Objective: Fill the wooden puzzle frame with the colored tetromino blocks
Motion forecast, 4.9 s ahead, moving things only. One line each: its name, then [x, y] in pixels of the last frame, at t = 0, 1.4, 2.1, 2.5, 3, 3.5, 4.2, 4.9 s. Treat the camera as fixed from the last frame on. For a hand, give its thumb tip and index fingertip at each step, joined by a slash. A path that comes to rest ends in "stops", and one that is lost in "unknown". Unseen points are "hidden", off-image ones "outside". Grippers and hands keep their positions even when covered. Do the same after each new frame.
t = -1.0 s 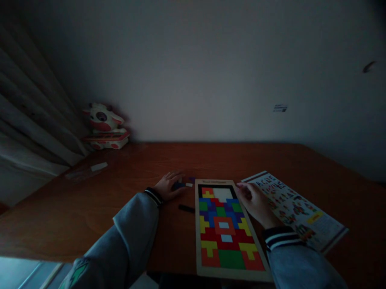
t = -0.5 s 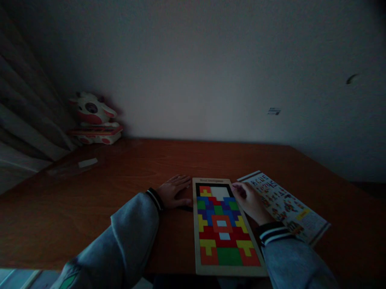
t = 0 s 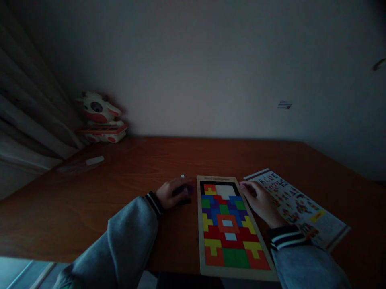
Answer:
blue puzzle block: [179, 191] [180, 191] [202, 178] [212, 189] [212, 190] [211, 191] [234, 177] [229, 176]
black straight puzzle bar: [184, 201] [184, 201] hidden hidden [180, 198] [191, 190] [203, 187] [199, 173]
left hand: [186, 193]/[192, 180] [178, 194]/[183, 186] [203, 186]/[200, 177] [204, 186]/[205, 177] [182, 204]/[187, 195] [193, 195]/[193, 189] [206, 190]/[207, 186] [198, 173]/[196, 172]
right hand: [242, 186]/[241, 185] [242, 182]/[242, 184] [217, 180]/[211, 178] [218, 184]/[215, 186] [217, 194]/[212, 185] [210, 196]/[209, 188] [238, 169]/[233, 175] [230, 175]/[228, 168]

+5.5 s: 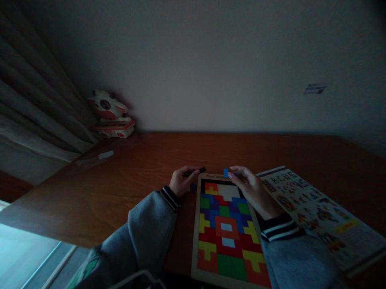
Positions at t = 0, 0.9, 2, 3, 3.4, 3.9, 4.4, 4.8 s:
blue puzzle block: [227, 173] [221, 190] hidden [225, 193] stops
black straight puzzle bar: [198, 171] [196, 169] [217, 181] [234, 173] [230, 177] [229, 185] [227, 185] [226, 187]
left hand: [199, 172]/[199, 170] [198, 169]/[198, 169] [212, 182]/[212, 180] [214, 199]/[219, 195] [212, 194]/[215, 191] [212, 195]/[215, 194] [213, 197]/[217, 194] [216, 206]/[223, 197]
right hand: [230, 174]/[230, 169] [222, 188]/[225, 192] [220, 186]/[216, 181] [236, 174]/[236, 168] [233, 177]/[231, 177] [232, 183]/[230, 177] [232, 182]/[229, 178] [231, 186]/[229, 178]

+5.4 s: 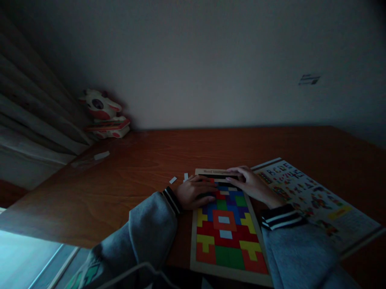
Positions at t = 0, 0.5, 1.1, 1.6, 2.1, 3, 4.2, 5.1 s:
black straight puzzle bar: [224, 184] [225, 184] [226, 184] [227, 183] [235, 170] [239, 168] stops
purple puzzle block: hidden hidden [190, 184] [189, 184] [189, 184] [188, 183] [209, 181] [222, 184]
left hand: [212, 200]/[219, 191] [194, 178]/[199, 172] [189, 188]/[193, 179] [191, 189]/[193, 182] [190, 187]/[193, 183] [185, 185]/[187, 180] [212, 182]/[214, 177] [217, 187]/[220, 183]
right hand: [228, 178]/[227, 172] [229, 185]/[228, 181] [231, 176]/[229, 178] [229, 182]/[229, 182] [236, 171]/[235, 171] [225, 187]/[225, 186] [225, 186]/[222, 180] [225, 185]/[220, 182]

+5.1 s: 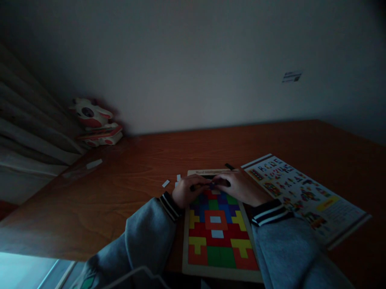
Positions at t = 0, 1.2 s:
purple puzzle block: [213, 184] [210, 176]
left hand: [208, 188]/[211, 183] [204, 180]/[207, 177]

